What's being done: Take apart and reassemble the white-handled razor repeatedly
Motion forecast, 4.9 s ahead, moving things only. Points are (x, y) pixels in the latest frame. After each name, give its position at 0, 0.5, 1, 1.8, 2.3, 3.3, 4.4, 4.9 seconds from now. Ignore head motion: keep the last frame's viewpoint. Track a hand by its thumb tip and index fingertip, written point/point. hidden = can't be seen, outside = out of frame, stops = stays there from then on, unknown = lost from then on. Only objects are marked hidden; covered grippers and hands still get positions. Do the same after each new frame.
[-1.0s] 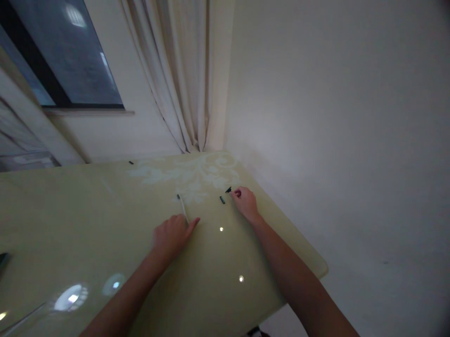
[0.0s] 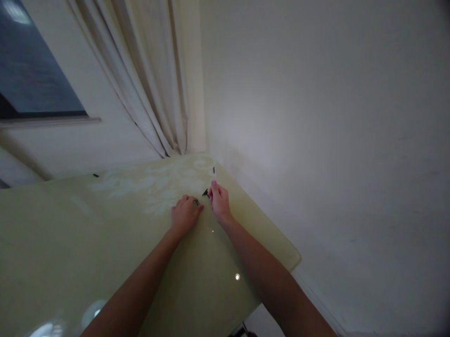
razor blade cartridge: (196, 201) (159, 247) (165, 243) (173, 250) (150, 236) (147, 239) (152, 243) (149, 239)
white toothbrush: (187, 211) (176, 226) (177, 228) (175, 230) (170, 240) (172, 233) (171, 239) (169, 240)
left hand: (201, 205)/(196, 200) (163, 248)/(157, 239) (168, 249)/(163, 238) (170, 253)/(172, 237) (150, 244)/(146, 229) stops

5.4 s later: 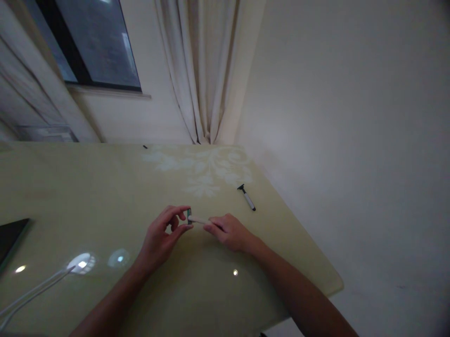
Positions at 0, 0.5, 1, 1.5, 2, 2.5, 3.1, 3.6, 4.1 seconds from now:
razor blade cartridge: (189, 216) (189, 216) (190, 218) (190, 220) (190, 217) (191, 219) (192, 218) (190, 218) (207, 220)
white toothbrush: (207, 224) (208, 223) (208, 222) (209, 222) (209, 224) (210, 222) (211, 225) (211, 225) (273, 182)
left hand: (189, 221)/(190, 207) (189, 221)/(189, 208) (190, 222)/(190, 209) (191, 224)/(191, 210) (190, 223)/(191, 209) (191, 223)/(191, 210) (191, 224)/(193, 210) (190, 224)/(192, 210) (207, 224)/(205, 213)
right hand: (205, 225)/(217, 235) (204, 225)/(217, 234) (204, 224)/(217, 233) (205, 222)/(217, 231) (205, 224)/(217, 232) (205, 224)/(219, 232) (205, 227)/(220, 234) (203, 230)/(218, 237) (261, 177)/(251, 179)

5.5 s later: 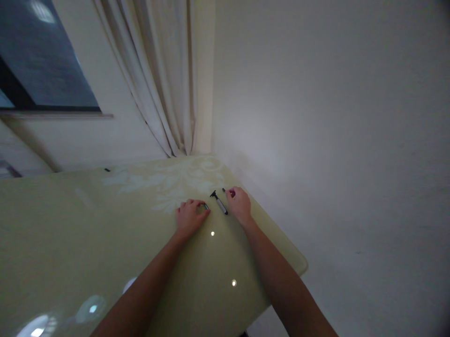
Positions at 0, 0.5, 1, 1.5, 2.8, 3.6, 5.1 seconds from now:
white-handled razor: (220, 203) (219, 199) (195, 208) (142, 219) (145, 226) (145, 226) (174, 236)
razor blade cartridge: (206, 207) (153, 224) (141, 225) (125, 228) (117, 231) stops
razor blade cartridge: (213, 193) (213, 193) (187, 202) (137, 214) (141, 212) (141, 212) (162, 236)
white toothbrush: (228, 196) (224, 200) (224, 200) (224, 200) (161, 212) (153, 221) (153, 221)
left hand: (207, 209)/(204, 204) (153, 226)/(153, 221) (141, 227)/(142, 222) (127, 232)/(129, 224) (153, 232)/(141, 248) (154, 233)/(144, 244) (167, 242)/(173, 225)
right hand: (227, 191)/(228, 194) (219, 200)/(220, 201) (200, 211)/(199, 209) (144, 225)/(144, 220) (178, 214)/(173, 209) (170, 213)/(174, 209) (173, 237)/(174, 253)

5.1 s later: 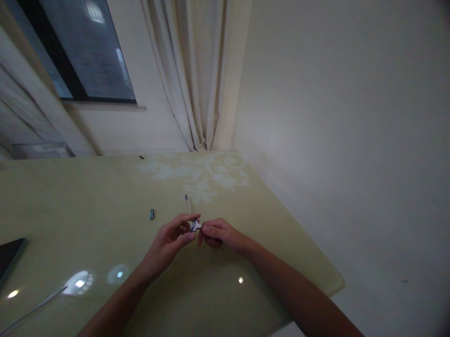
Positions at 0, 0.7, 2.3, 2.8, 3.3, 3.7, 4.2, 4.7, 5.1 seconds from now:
white-handled razor: (202, 227) (203, 230) (231, 205) (215, 218) (220, 221) (216, 242) (217, 219) (208, 227) (208, 227)
razor blade cartridge: (152, 213) (152, 213) (151, 214) (200, 227) (203, 226) (201, 233) (194, 224) stops
razor blade cartridge: (193, 226) (195, 228) hidden (231, 200) stops
left hand: (196, 232)/(199, 217) (198, 236)/(201, 220) (149, 215)/(148, 210) (200, 233)/(202, 218) (199, 232)/(201, 221) (203, 232)/(205, 232) (195, 234)/(197, 220) stops
right hand: (203, 228)/(201, 243) (202, 231)/(207, 245) (232, 193)/(225, 208) (205, 226)/(202, 226) (202, 231)/(204, 229) (206, 237)/(198, 230) (214, 225)/(211, 220) (207, 231)/(203, 228) (207, 231)/(201, 228)

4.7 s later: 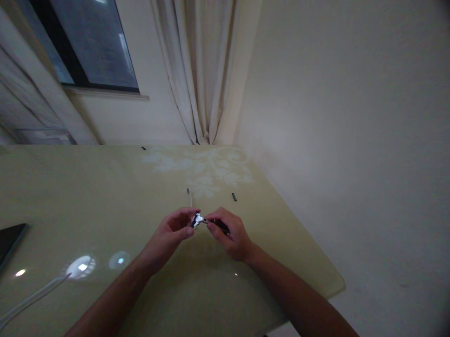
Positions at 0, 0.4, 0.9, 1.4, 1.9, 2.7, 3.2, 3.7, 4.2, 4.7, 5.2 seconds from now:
white-handled razor: (210, 222) (210, 222) (211, 222) (211, 222) (211, 223) (212, 220) (217, 213) (211, 219) (231, 191) (244, 194) (245, 197)
razor blade cartridge: (194, 220) (194, 220) (195, 221) (195, 220) (195, 221) (195, 217) (202, 211) (197, 218) (222, 185) (238, 187) (239, 187)
white toothbrush: (191, 201) (191, 201) (191, 201) (191, 201) (191, 201) (191, 201) (191, 201) (191, 201) (194, 208) (195, 210) (252, 196)
left hand: (196, 230)/(197, 213) (197, 232)/(196, 213) (198, 231)/(197, 214) (198, 231)/(197, 213) (200, 231)/(198, 214) (199, 228)/(198, 209) (188, 215)/(191, 202) (200, 225)/(200, 210) (191, 214)/(188, 217) (189, 219)/(183, 231) (234, 206)/(228, 216)
right hand: (209, 226)/(204, 223) (209, 226)/(203, 223) (209, 226)/(204, 223) (209, 227)/(205, 224) (208, 227)/(203, 223) (208, 224)/(205, 223) (213, 215)/(210, 213) (208, 222)/(204, 219) (229, 196)/(228, 192) (241, 194)/(243, 198) (239, 183)/(232, 192)

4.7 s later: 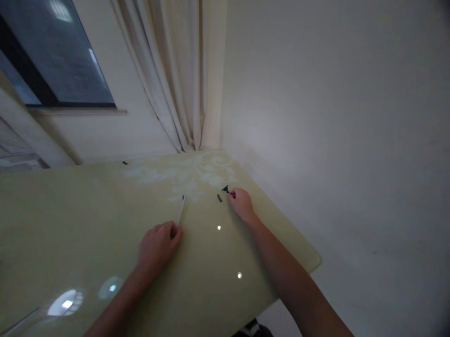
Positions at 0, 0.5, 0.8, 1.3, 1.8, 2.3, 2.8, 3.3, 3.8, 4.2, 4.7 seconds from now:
razor blade cartridge: (219, 198) (218, 197) (217, 197) (191, 220) (185, 229) (192, 231) (195, 241) (181, 226) stops
white toothbrush: (180, 215) (229, 194) (240, 188) (224, 200) (190, 214) (197, 211) (195, 217) (191, 222) (190, 220) (189, 224) (190, 225)
left hand: (178, 227)/(173, 239) (219, 207)/(215, 217) (217, 198)/(215, 193) (194, 227)/(189, 216) (189, 236)/(184, 224) (193, 239)/(190, 234) (194, 244)/(196, 228) (181, 231)/(181, 219) stops
right hand: (228, 195)/(230, 198) (221, 184)/(217, 194) (238, 176)/(228, 190) (216, 191)/(213, 190) (187, 229)/(192, 236) (196, 227)/(199, 229) (189, 239)/(195, 238) (193, 222)/(189, 238) (193, 221)/(189, 234) (193, 222)/(188, 235) (192, 225)/(189, 238)

